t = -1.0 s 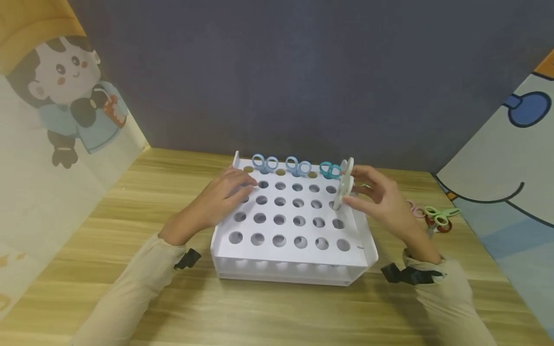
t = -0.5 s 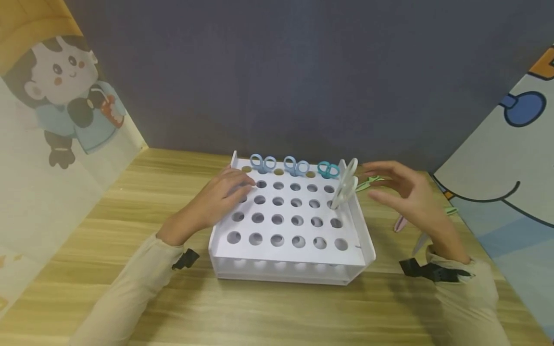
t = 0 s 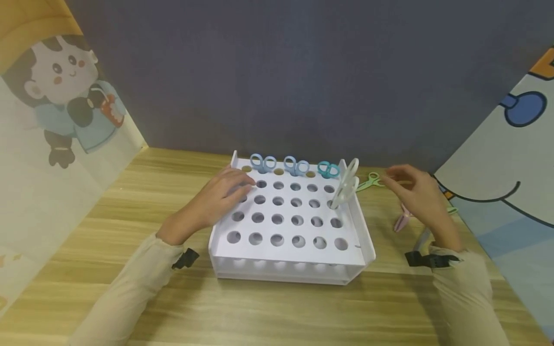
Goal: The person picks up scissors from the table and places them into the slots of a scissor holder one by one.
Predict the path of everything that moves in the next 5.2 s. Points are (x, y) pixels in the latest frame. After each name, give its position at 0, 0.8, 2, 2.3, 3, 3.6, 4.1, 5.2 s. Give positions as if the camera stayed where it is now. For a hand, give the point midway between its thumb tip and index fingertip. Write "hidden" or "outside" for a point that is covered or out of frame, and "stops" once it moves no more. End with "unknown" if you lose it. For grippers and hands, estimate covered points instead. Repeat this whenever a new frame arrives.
pink scissors: (403, 219) (401, 221) (406, 229) (406, 229) (404, 227) (398, 216) (397, 203) (398, 169)
right hand: (389, 176) (404, 200) (396, 214) (396, 214) (392, 209) (392, 199) (393, 188) (407, 158)

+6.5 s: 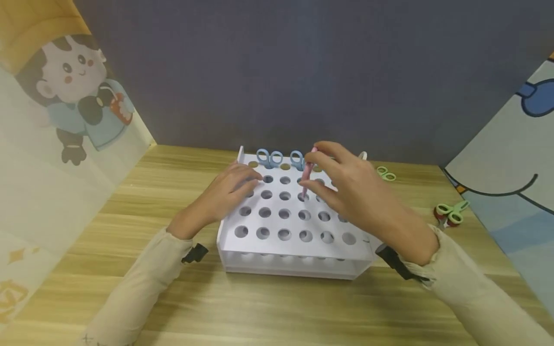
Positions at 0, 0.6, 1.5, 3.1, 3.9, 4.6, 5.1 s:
pink scissors: (307, 171) (302, 196) (304, 191) stops
light green scissors: (454, 212) (454, 212) (454, 212) hidden hidden (449, 204) (451, 193)
right hand: (308, 176) (302, 196) (342, 166) (437, 179) unknown

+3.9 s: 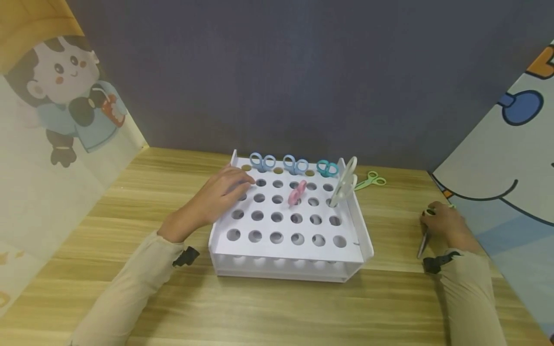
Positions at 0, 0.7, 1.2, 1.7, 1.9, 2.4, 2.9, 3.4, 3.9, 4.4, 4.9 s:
light green scissors: hidden (437, 207) (438, 197) (420, 197) (419, 194) (410, 189) (400, 177) (392, 173) (401, 166) (382, 149) (294, 162)
left hand: (253, 184) (253, 184) (253, 184) (252, 184) (252, 184) (252, 184) (252, 185) (253, 183) (241, 195) (229, 196) (229, 194)

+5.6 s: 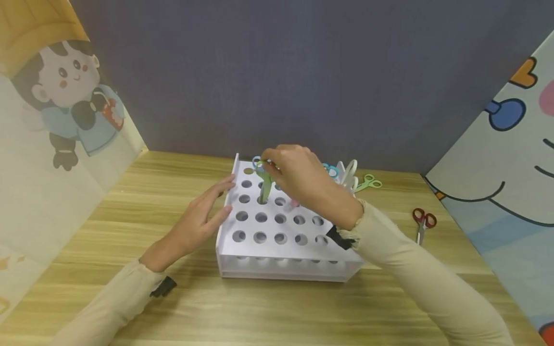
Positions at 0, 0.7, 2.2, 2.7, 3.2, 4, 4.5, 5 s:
light green scissors: (266, 182) (261, 197) stops
right hand: (263, 165) (263, 191) (374, 196) (407, 186) (419, 204) (425, 215) (419, 218) (422, 220)

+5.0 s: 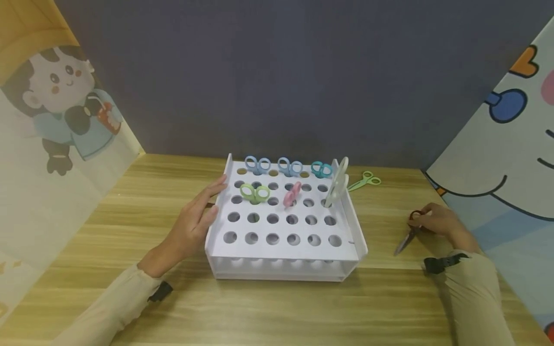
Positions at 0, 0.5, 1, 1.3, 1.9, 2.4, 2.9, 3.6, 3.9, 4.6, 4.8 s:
red-handled scissors: (412, 231) (411, 223) (409, 198) (409, 188) (410, 175) (413, 176) (364, 209) (332, 232) stops
right hand: (422, 217) (420, 204) (422, 183) (425, 172) (430, 155) (440, 158) (379, 196) (334, 234) (349, 231) (369, 182) (380, 166)

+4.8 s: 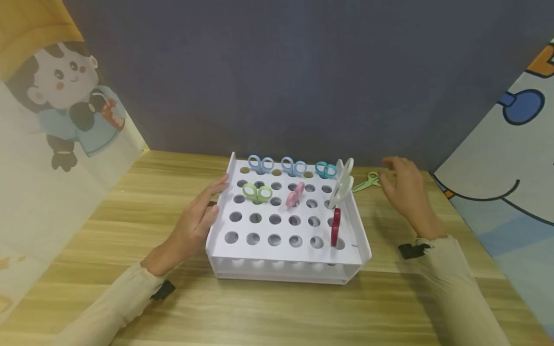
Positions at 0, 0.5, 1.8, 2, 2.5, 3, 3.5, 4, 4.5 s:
light green scissors: (369, 183) (366, 184) (370, 191) (371, 192) (370, 193) (368, 194) (368, 182) (368, 173) (370, 165)
right hand: (386, 168) (377, 169) (384, 196) (383, 196) (383, 198) (381, 196) (380, 179) (382, 165) (385, 153)

